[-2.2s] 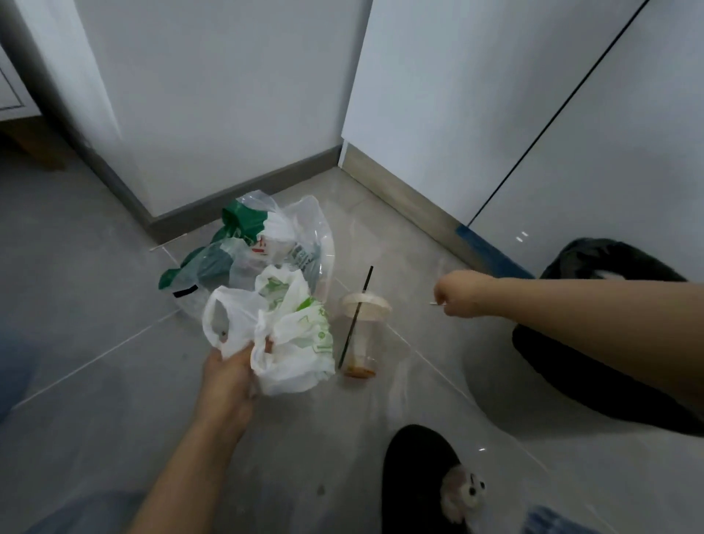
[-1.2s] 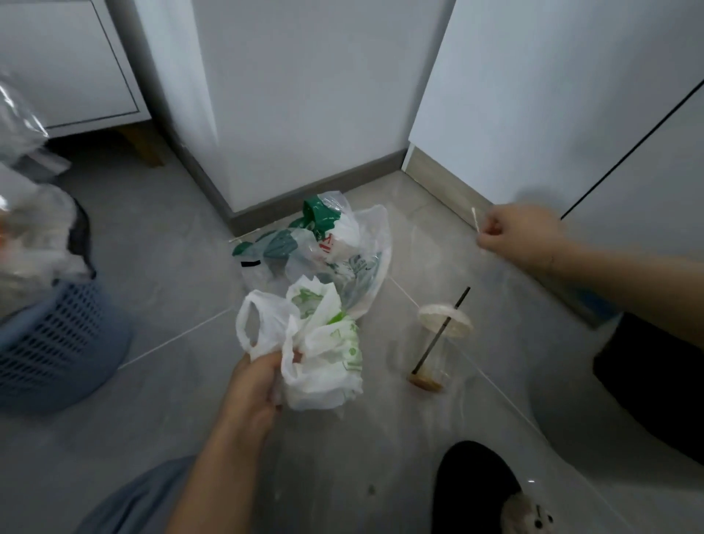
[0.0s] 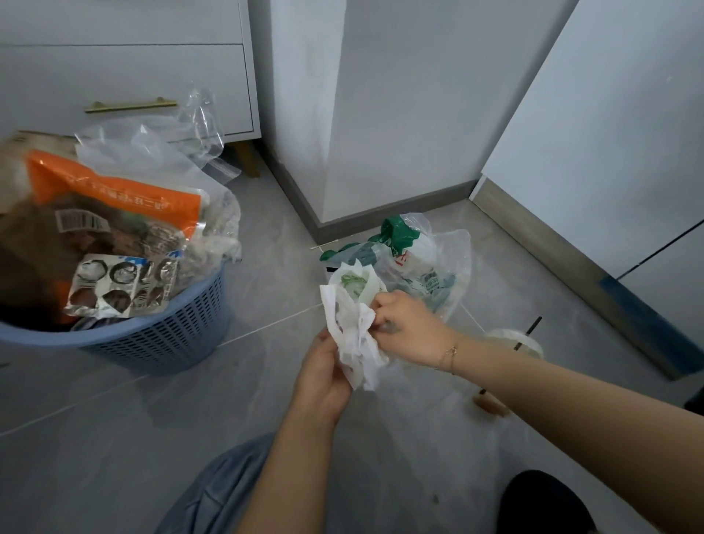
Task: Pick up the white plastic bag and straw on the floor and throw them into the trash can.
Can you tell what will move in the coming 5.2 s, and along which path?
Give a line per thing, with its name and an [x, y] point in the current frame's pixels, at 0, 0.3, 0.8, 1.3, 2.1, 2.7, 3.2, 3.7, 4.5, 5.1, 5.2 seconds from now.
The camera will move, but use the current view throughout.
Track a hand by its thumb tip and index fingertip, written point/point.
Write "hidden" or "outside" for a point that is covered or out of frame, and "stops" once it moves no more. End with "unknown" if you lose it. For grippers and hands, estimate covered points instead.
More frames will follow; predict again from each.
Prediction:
white plastic bag with green print: [354, 319] [307, 293] [293, 294] [293, 289] [323, 285] [257, 387] outside [128, 261] [103, 273] [88, 280] [70, 285]
green and clear plastic bag: [412, 260] [411, 263] [464, 241] [466, 254] stops
thin white straw-like stick: [321, 247] [321, 247] [321, 247] [333, 255] [364, 279] hidden hidden hidden hidden hidden hidden
left hand: [355, 319]/[364, 309] [301, 295]/[290, 284] [277, 294]/[275, 286] [277, 292]/[280, 284] [311, 291]/[298, 284] [257, 388]/[270, 357] outside [88, 299]/[114, 288] [116, 285]/[88, 323] [61, 307]/[89, 297] [11, 321]/[55, 294]
right hand: [368, 334]/[374, 351] [350, 265]/[337, 258] [378, 259]/[366, 250] [329, 246]/[322, 252] [368, 262]/[364, 273] [255, 347]/[254, 350] [214, 286]/[193, 279] [183, 264]/[162, 261] [150, 300]/[134, 280] [139, 289]/[131, 291] [148, 290]/[133, 296]

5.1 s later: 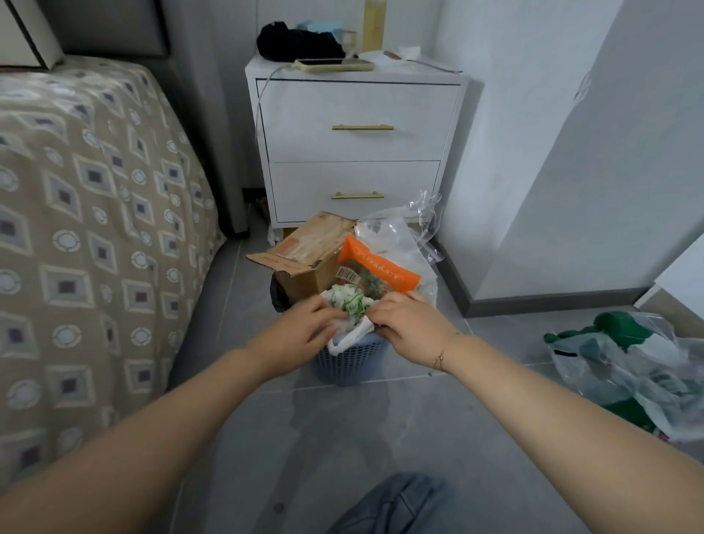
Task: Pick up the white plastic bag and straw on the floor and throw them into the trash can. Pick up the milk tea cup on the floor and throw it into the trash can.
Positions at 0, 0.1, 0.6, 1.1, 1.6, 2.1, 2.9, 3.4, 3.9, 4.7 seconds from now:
green and clear plastic bag: [632, 369] [632, 369] [632, 369] [632, 369] [632, 369] [632, 369] [619, 377] [613, 418] [589, 401] [589, 401]
milk tea cup with black straw: [693, 496] [693, 496] [693, 496] [693, 496] [693, 496] [693, 496] outside outside outside outside
blue mesh trash basket: [347, 357] [347, 357] [342, 353] [349, 340] stops
left hand: [337, 324]/[343, 321] [325, 326]/[333, 315] [315, 349]/[312, 345] [351, 336]/[371, 314] [588, 379]/[619, 376] [660, 452]/[675, 442] [656, 449]/[676, 429] outside outside outside
right hand: [377, 324]/[367, 324] [380, 326]/[366, 327] [378, 339]/[373, 342] [429, 331]/[401, 324] outside/[672, 410] [686, 485]/outside outside outside outside outside

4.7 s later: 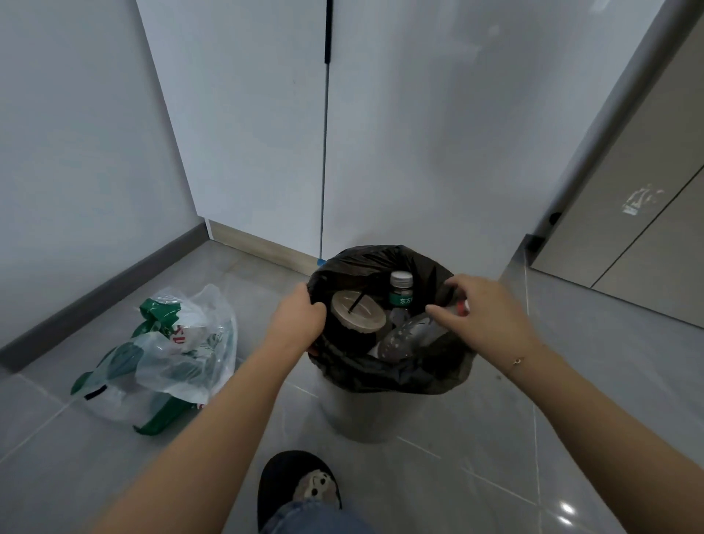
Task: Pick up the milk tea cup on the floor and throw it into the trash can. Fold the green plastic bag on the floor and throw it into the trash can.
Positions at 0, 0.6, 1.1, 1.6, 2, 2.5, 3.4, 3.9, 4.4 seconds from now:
green and clear plastic bag: [165, 358] [165, 358] [165, 358] [165, 358] [165, 358] [179, 349] [177, 417] [185, 414] [167, 446]
gray trash can with black liner: [387, 347] [381, 347] [383, 339] [387, 316] [387, 310] stops
large clear bottle with red handle: [418, 333] [401, 325] [420, 317] [423, 300] [432, 302] [432, 302] hidden hidden hidden
left hand: [314, 306]/[317, 299] [308, 306]/[311, 294] [328, 319]/[317, 292] [340, 291]/[328, 292] [251, 331]/[259, 314] [166, 407]/[161, 368] [132, 452]/[110, 406] [161, 469]/[149, 447] outside/[141, 461]
right hand: [428, 303]/[443, 285] [386, 269]/[415, 284] [435, 280]/[444, 279] [421, 295]/[483, 275] [288, 321]/[281, 295] [209, 405]/[196, 376] [192, 416]/[191, 407] [161, 434]/[150, 378] [143, 463]/[111, 428]

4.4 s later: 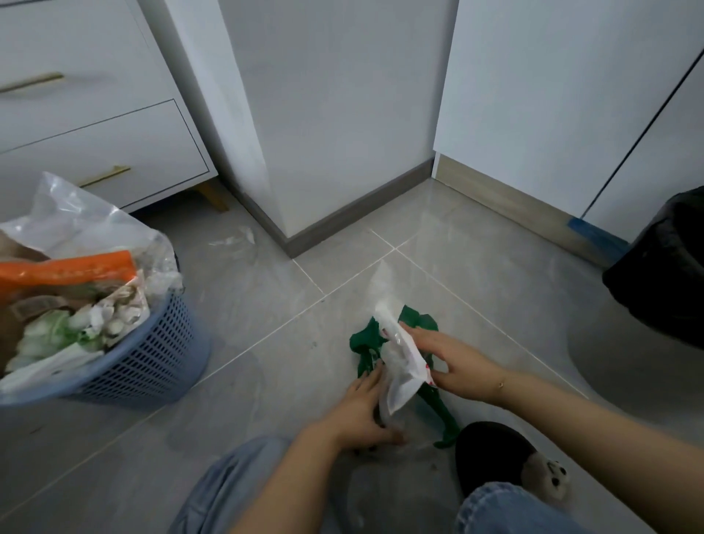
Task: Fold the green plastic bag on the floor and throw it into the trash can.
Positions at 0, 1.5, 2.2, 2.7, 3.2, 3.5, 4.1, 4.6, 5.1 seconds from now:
green and clear plastic bag: [398, 358] [394, 356] [391, 363] [286, 292] [184, 238] [233, 266] [160, 267] outside [110, 301]
blue mesh trash basket: [127, 352] [127, 352] [127, 352] [127, 352] [101, 386] [71, 443] outside stops
left hand: [415, 438]/[398, 364] [379, 369]/[377, 380] [378, 359]/[372, 342] [212, 305]/[183, 268] [137, 365]/[136, 330] [164, 394]/[151, 338] outside outside outside
right hand: [413, 369]/[391, 329] [405, 379]/[405, 363] [392, 363]/[407, 310] [252, 312]/[268, 283] [95, 238]/[109, 224] [167, 273]/[173, 261] [60, 266]/[17, 186] outside [29, 310]/[2, 302]

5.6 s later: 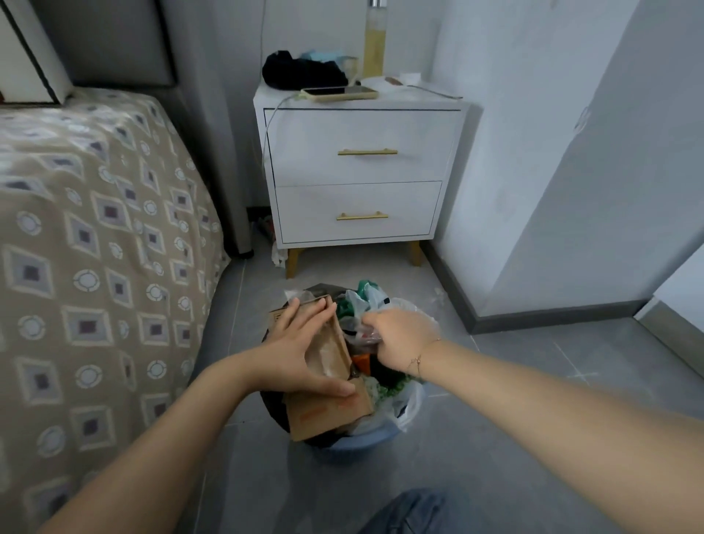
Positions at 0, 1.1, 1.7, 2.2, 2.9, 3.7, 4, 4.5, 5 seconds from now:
green and clear plastic bag: [368, 319] [373, 339] [445, 313] [457, 304] [357, 328] [360, 334] [382, 335] [394, 339] [421, 356]
blue mesh trash basket: [347, 429] [347, 429] [347, 429] [347, 429] [420, 436] [420, 435] [424, 434] [434, 440] [433, 433]
brown cardboard box: [322, 369] [310, 382] [380, 353] [404, 353] [428, 341] stops
left hand: [352, 397]/[337, 305] [352, 403]/[341, 309] [420, 365]/[397, 296] [419, 338]/[409, 295] [357, 372]/[346, 367] [376, 390]/[382, 385] [382, 389]/[388, 385] [395, 391]/[402, 391] [405, 374]/[397, 362]
right hand: [377, 343]/[365, 336] [366, 357]/[368, 341] [434, 313]/[450, 277] [474, 282]/[468, 273] [394, 308]/[342, 290] [384, 357]/[365, 352] [397, 370]/[392, 367] [410, 401]/[407, 379] [455, 446]/[445, 414]

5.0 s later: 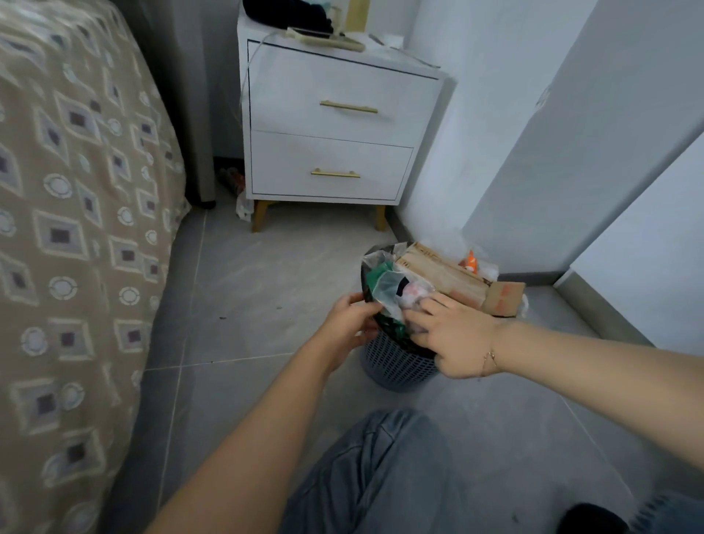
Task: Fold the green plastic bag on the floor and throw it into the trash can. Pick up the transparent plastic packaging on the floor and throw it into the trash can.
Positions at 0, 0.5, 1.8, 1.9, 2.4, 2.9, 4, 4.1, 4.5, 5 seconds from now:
green and clear plastic bag: [396, 292] [424, 309] [522, 309] stops
blue mesh trash basket: [405, 352] [420, 349] [503, 362] [509, 361] [510, 340] stops
brown cardboard box: [456, 283] [447, 271] [554, 236] stops
transparent plastic packaging: hidden hidden [400, 259] [400, 259] [400, 259] [391, 259] [384, 211] [386, 212] [436, 216] [521, 228]
left hand: [382, 305]/[374, 298] [398, 324]/[393, 315] [481, 304]/[476, 296] [485, 298]/[479, 290] [414, 265]/[406, 263] [370, 277]/[361, 268] [392, 192]/[397, 194] [379, 202]/[385, 197] [426, 202]/[437, 193] [498, 247]/[494, 236]
right hand: [428, 353]/[414, 338] [434, 321]/[403, 237] [461, 242]/[450, 246] [469, 254]/[455, 258] [449, 233]/[437, 243] [427, 252]/[422, 257] [398, 226]/[388, 205] [405, 222]/[395, 205] [460, 210]/[465, 194] [544, 217]/[544, 202]

